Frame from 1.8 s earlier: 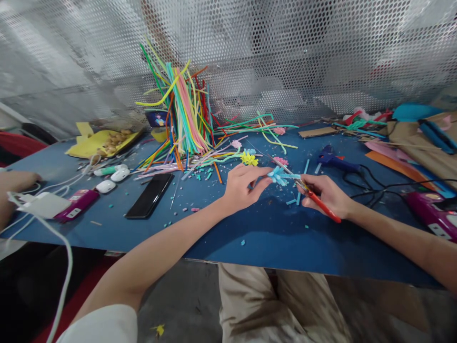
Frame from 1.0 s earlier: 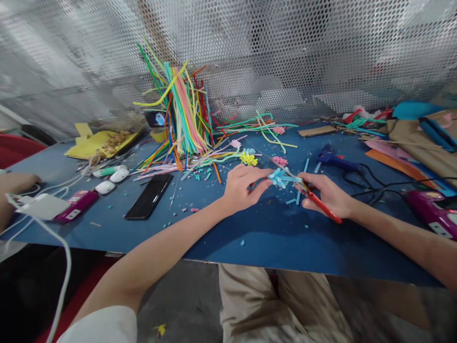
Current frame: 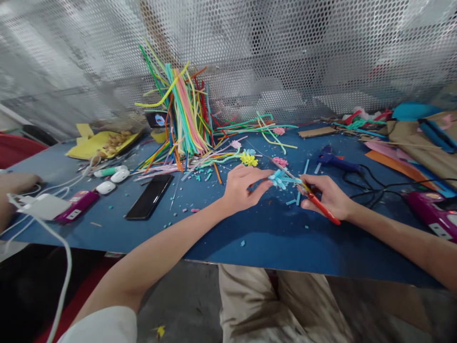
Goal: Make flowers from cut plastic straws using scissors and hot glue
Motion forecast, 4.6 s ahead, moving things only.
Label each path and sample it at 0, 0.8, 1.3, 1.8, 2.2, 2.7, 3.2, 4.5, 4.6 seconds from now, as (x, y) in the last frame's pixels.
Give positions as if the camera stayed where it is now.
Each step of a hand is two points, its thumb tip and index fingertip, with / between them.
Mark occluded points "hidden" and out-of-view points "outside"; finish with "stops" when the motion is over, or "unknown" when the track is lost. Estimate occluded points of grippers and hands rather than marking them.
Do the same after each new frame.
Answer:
red and yellow scissors: (308, 191) (310, 194) (330, 153) (359, 159) (377, 163) stops
blue straw flower on wire stem: (280, 178) (279, 181) (278, 176) (278, 172) (280, 173) (285, 177) (272, 160) (282, 174) (284, 176)
left hand: (271, 182)/(273, 176) (272, 184)/(274, 176) (271, 179)/(273, 174) (267, 172)/(269, 175) (272, 176)/(270, 174) (276, 181)/(276, 179) (266, 166)/(266, 171) (274, 178)/(274, 178) (275, 180)/(276, 179)
right hand: (297, 206)/(310, 197) (298, 199)/(315, 200) (318, 163)/(335, 164) unknown

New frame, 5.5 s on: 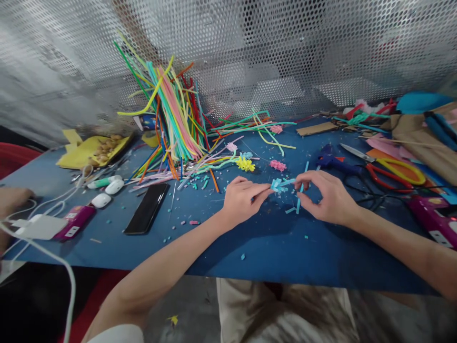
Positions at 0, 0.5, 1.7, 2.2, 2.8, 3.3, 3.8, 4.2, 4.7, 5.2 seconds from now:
blue straw flower on wire stem: (278, 186) (280, 186) (284, 186) (277, 183) (278, 186) (278, 186) (278, 188) (280, 204) (280, 212) (280, 212)
long light blue straw: (302, 187) (302, 187) (302, 187) (301, 193) (307, 208) (308, 217) stops
short blue straw piece: (291, 210) (291, 210) (291, 210) (291, 210) (291, 210) (284, 207) (293, 194) (300, 182) (303, 183) (284, 195)
left hand: (272, 192)/(270, 190) (274, 193)/(273, 193) (279, 193)/(277, 189) (270, 187)/(269, 185) (272, 191)/(268, 190) (272, 191)/(268, 190) (272, 194)/(268, 193) (270, 207)/(268, 208) (273, 203)/(274, 200) (281, 202)/(279, 193)
right hand: (299, 194)/(294, 186) (293, 197)/(289, 193) (299, 197)/(298, 194) (310, 191)/(301, 189) (307, 195)/(303, 195) (291, 210)/(290, 212) (314, 179)/(308, 178) (311, 182)/(300, 180) (310, 184)/(304, 184) (293, 198)/(288, 194)

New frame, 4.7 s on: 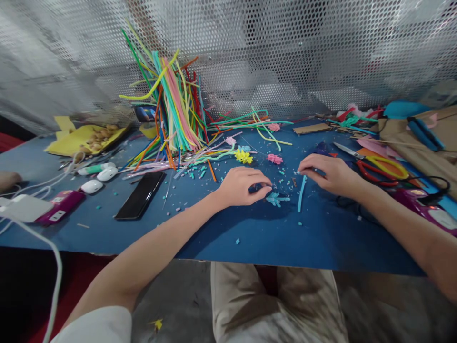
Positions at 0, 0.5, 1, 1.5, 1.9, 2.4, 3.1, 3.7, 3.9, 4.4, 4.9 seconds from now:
long light blue straw: (302, 190) (302, 190) (302, 190) (302, 190) (301, 189) (311, 164) (271, 171) (309, 114) (311, 106) (268, 146) (261, 154)
short blue straw piece: (298, 172) (280, 182) (279, 181) (272, 178) (270, 175) (267, 171) (259, 161) (253, 153) (252, 152) hidden hidden
left hand: (268, 189)/(270, 188) (276, 188)/(274, 181) (274, 183)/(273, 182) (268, 178)/(270, 178) (266, 176)/(266, 176) (264, 174)/(264, 172) (268, 178)/(270, 176) (254, 160)/(253, 159) (251, 158)/(251, 159) (262, 167)/(262, 167) (257, 160)/(256, 159)
right hand: (304, 173)/(299, 173) (288, 185)/(283, 181) (294, 183)/(287, 181) (307, 176)/(302, 177) (307, 171)/(300, 174) (329, 142)/(317, 147) (287, 170)/(278, 166) (334, 129)/(325, 130) (322, 131)/(318, 139) (297, 159)/(296, 161) (289, 167)/(287, 168)

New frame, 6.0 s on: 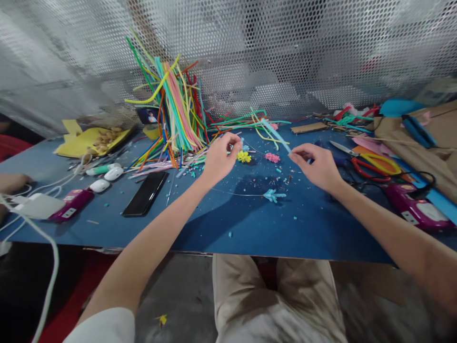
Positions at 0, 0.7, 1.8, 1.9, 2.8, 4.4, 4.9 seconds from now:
red and yellow scissors: (363, 160) (363, 160) (363, 160) (363, 160) (363, 160) (362, 160) (343, 159)
long light blue straw: (276, 135) (311, 143) (298, 135) (301, 136) (306, 127) (271, 119) (263, 117)
short blue straw piece: (241, 142) (272, 164) (275, 169) (274, 169) hidden hidden hidden
left hand: (243, 144)/(241, 146) (273, 165)/(270, 169) (274, 172)/(274, 177) (274, 173)/(274, 178) (272, 177)/(270, 178) (266, 165)/(263, 168) (263, 161)/(265, 167)
right hand: (291, 157)/(291, 157) (280, 162)/(278, 160) (276, 169)/(276, 172) (276, 169)/(276, 171) (284, 161)/(285, 166) (357, 161)/(367, 155) unknown

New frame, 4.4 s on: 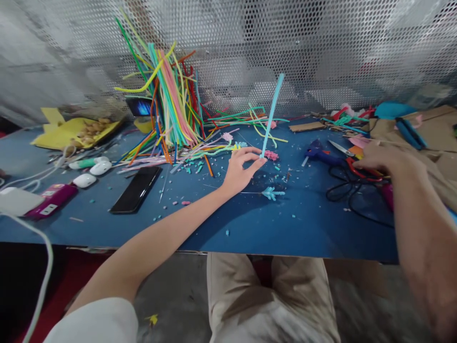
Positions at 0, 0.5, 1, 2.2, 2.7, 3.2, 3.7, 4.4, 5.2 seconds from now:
red and yellow scissors: (358, 160) (342, 158) (316, 154) (292, 177) (291, 176) (304, 153) (322, 153) (351, 154) (351, 154)
long light blue straw: (272, 114) (264, 112) (271, 114) (296, 123) (291, 122) hidden hidden hidden (295, 114)
left hand: (265, 161)/(262, 166) (263, 158)/(264, 164) (261, 158)/(262, 166) (270, 168)/(272, 174) (269, 168)/(273, 174) (260, 154)/(261, 161) (260, 153)/(259, 162) (257, 155)/(260, 159) (260, 158)/(263, 162)

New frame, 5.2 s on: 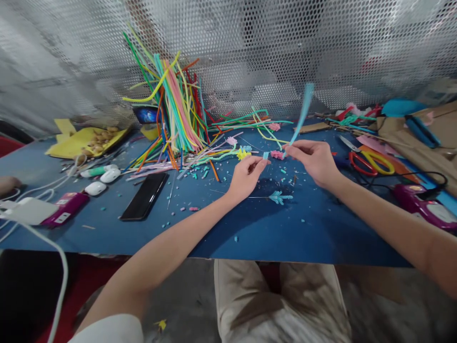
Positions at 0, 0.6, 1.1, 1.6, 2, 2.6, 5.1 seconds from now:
red and yellow scissors: (361, 155) (361, 155) (361, 155) (361, 155) (361, 155) (361, 155) (327, 139)
long light blue straw: (302, 116) (296, 137) (302, 136) (302, 139) (294, 140) (310, 140) (267, 128)
short blue straw piece: (266, 155) (275, 165) (276, 166) (275, 166) (275, 169) hidden hidden
left hand: (267, 162)/(270, 165) (276, 170)/(275, 175) (277, 171)/(276, 176) (277, 171)/(276, 175) (277, 174)/(273, 178) (275, 175)/(271, 177) (265, 157)/(268, 158)
right hand: (286, 149)/(283, 151) (280, 164)/(276, 164) (282, 164)/(280, 163) (281, 167)/(278, 167) (279, 169)/(276, 169) (282, 167)/(281, 169) (311, 150)/(326, 155)

